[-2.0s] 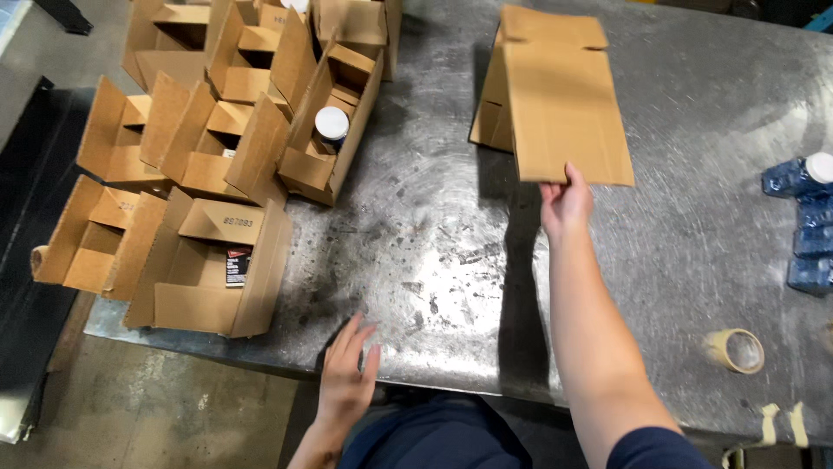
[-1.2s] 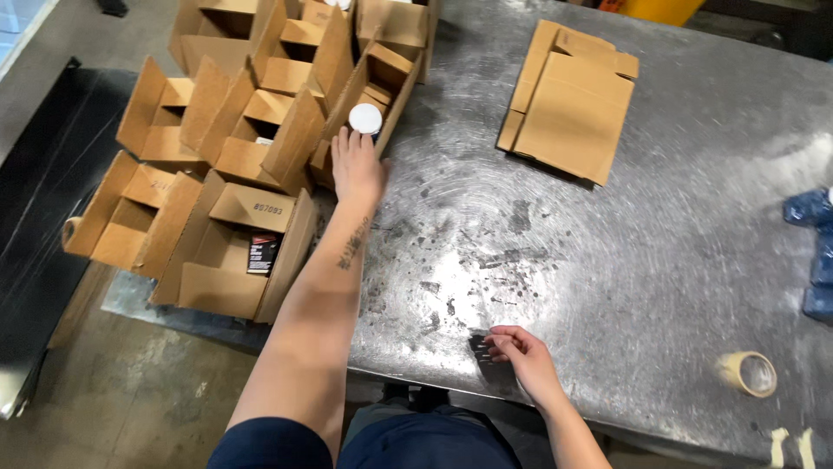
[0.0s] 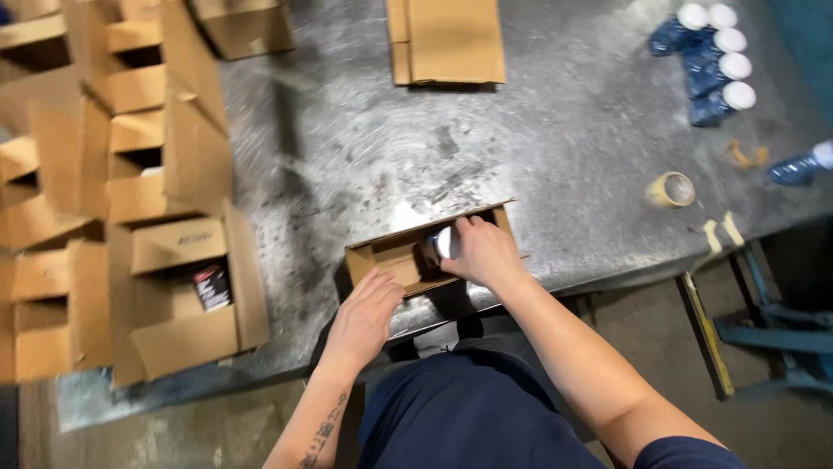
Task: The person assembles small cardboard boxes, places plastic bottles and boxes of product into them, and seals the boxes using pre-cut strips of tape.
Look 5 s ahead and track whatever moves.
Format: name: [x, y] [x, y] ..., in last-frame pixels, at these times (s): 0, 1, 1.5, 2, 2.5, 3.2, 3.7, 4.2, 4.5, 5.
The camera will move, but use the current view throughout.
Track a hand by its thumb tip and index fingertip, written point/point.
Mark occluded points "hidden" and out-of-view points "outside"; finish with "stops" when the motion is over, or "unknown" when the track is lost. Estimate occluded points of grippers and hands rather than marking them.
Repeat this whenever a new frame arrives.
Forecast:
long narrow cardboard box: [423, 254] hidden hidden [426, 257] [437, 266] [414, 250] [430, 283] [422, 286] stops
blue bottle with white cap: [442, 246] [675, 102] [680, 53] stops
strip of masking tape: hidden hidden hidden hidden hidden [405, 208] [430, 279] stops
right hand: [441, 266]/[464, 233] [675, 110]/[691, 98] [682, 60]/[694, 48] [635, 82]/[636, 65] [493, 256]/[507, 250] [529, 229]/[502, 221] [519, 254]/[516, 229] [475, 278]/[482, 256] [489, 279]/[503, 257] [492, 274]/[500, 260]

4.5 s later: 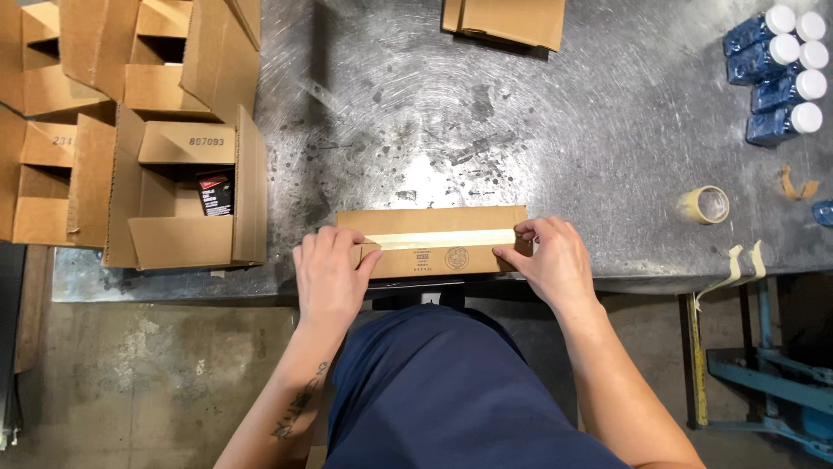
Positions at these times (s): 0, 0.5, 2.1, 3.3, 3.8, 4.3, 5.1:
long narrow cardboard box: [432, 242] [434, 247] [439, 239] hidden hidden [432, 242] [456, 240]
strip of masking tape: [437, 238] [438, 241] [529, 217] [700, 263] [698, 276] [704, 269] [693, 284]
left hand: [378, 259]/[359, 247] [377, 257]/[363, 245] [400, 263]/[389, 235] unknown
right hand: [501, 252]/[520, 233] [505, 249]/[516, 236] [550, 205]/[554, 206] [700, 257]/[711, 260] [706, 260]/[715, 257] [703, 262]/[725, 260] [611, 242]/[618, 238]

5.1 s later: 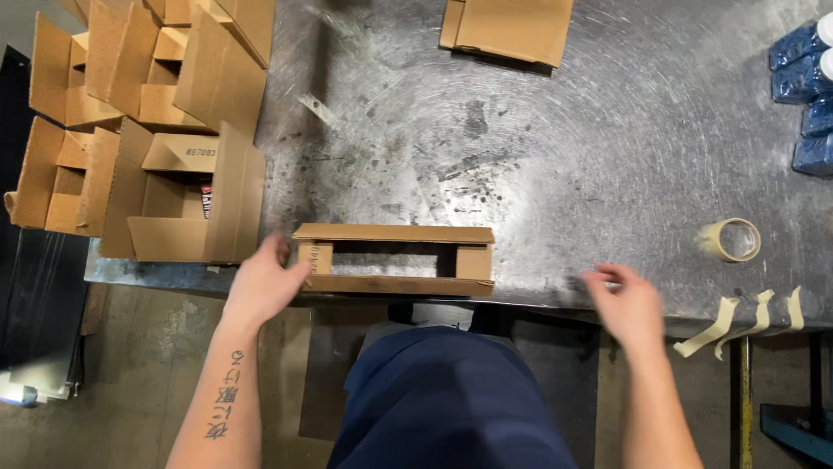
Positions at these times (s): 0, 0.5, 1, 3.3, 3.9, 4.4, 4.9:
long narrow cardboard box: [394, 259] [391, 230] [404, 238] [523, 3] stops
brown cardboard box with printed seal: hidden hidden hidden outside outside [389, 181] [381, 229]
blue bottle with white cap: hidden hidden hidden outside outside [383, 189] [424, 246]
left hand: [304, 258]/[285, 233] [307, 266]/[280, 227] [297, 310]/[299, 251] outside outside [342, 237]/[340, 230] [320, 263]/[318, 260]
right hand: [592, 274]/[604, 270] [431, 269]/[472, 248] [478, 310]/[483, 256] unknown

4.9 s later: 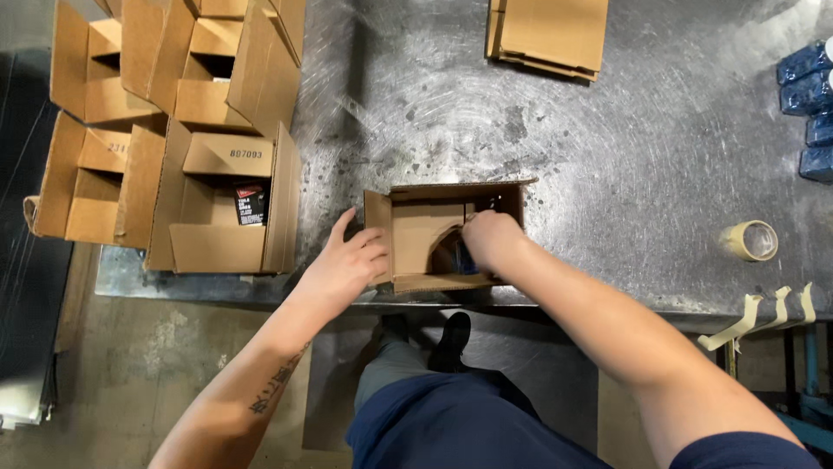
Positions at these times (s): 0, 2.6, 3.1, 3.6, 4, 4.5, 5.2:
brown cardboard box with printed seal: [445, 237] [435, 251] [478, 239] [479, 166] [468, 248] stops
blue bottle with white cap: [466, 253] [819, 124] stops
left hand: [383, 274]/[380, 270] [385, 240]/[368, 253] [416, 232]/[394, 240] [347, 246]/[363, 202] [381, 268]/[390, 259] [392, 252]/[394, 248] [391, 250]/[392, 257]
right hand: [485, 246]/[480, 233] [664, 195]/[660, 187] [530, 252]/[553, 257] [554, 272]/[573, 233] [549, 256]/[526, 243] [521, 264]/[540, 235] [525, 265]/[549, 235]

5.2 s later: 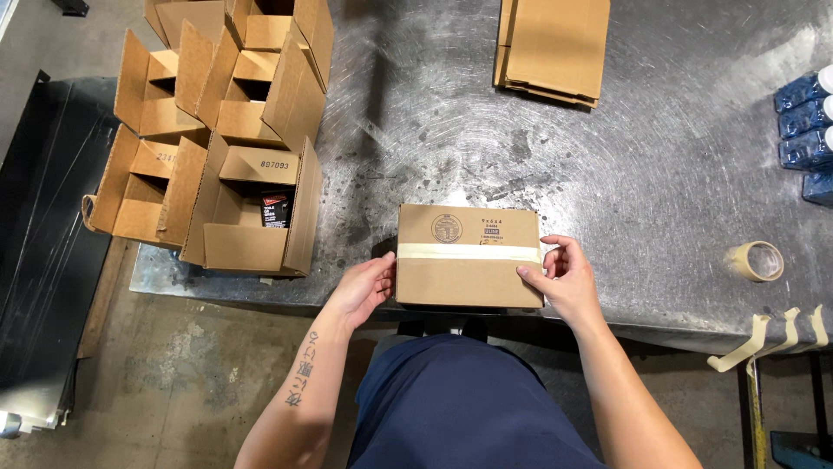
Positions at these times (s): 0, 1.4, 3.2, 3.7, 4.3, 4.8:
brown cardboard box with printed seal: [469, 257] [460, 244] [463, 247] [488, 251] [468, 249] [449, 261]
strip of masking tape: [469, 253] [486, 253] [696, 322] [707, 334] [714, 343] [714, 343]
left hand: [394, 255]/[395, 263] [464, 271]/[457, 271] [445, 253]/[439, 250] [463, 256]/[462, 256] [398, 265]/[371, 260] [406, 307]/[387, 242]
right hand: [521, 273]/[545, 244] [435, 268]/[431, 256] [721, 322]/[722, 328] [733, 337]/[745, 352] [543, 253]/[544, 238] [485, 287]/[501, 272]

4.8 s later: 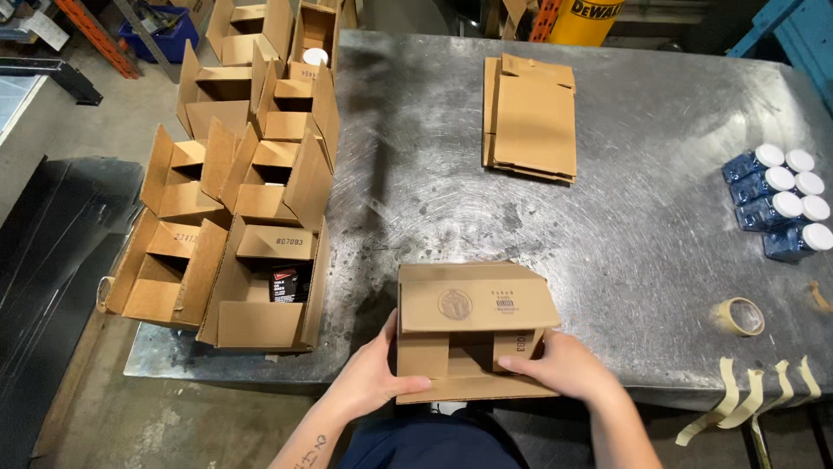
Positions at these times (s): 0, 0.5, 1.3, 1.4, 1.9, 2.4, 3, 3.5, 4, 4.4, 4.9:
brown cardboard box with printed seal: [474, 331] [461, 308] [482, 302] [466, 302] [437, 300] [468, 300] [569, 112] [520, 110] stops
open cardboard box marked 807093: [264, 287] [264, 287] [264, 287] [264, 287] [264, 287] [264, 287] [264, 287] [264, 287] [297, 277] [422, 309] [427, 310]
small black and red product box: [284, 285] [284, 285] [284, 285] [284, 285] [284, 285] [284, 285] [284, 285] [284, 285] [315, 281] [420, 310] [430, 310]
left hand: [429, 378]/[404, 313] [443, 350]/[407, 305] [379, 360]/[385, 336] [365, 373]/[374, 353] [395, 308]/[375, 299] [392, 301]/[387, 297] [413, 347]/[418, 345] [347, 342]/[336, 328] [349, 307]/[346, 311] [433, 367]/[429, 364] [412, 365]/[406, 352]
right hand: [501, 355]/[512, 338] [471, 354]/[488, 325] [532, 375]/[524, 349] [549, 378]/[537, 344] [503, 310]/[521, 310] [562, 345]/[563, 351] [572, 179]/[572, 177] [486, 217]/[477, 217] [453, 311]/[448, 300] [438, 314]/[437, 304] [443, 350]/[472, 312]

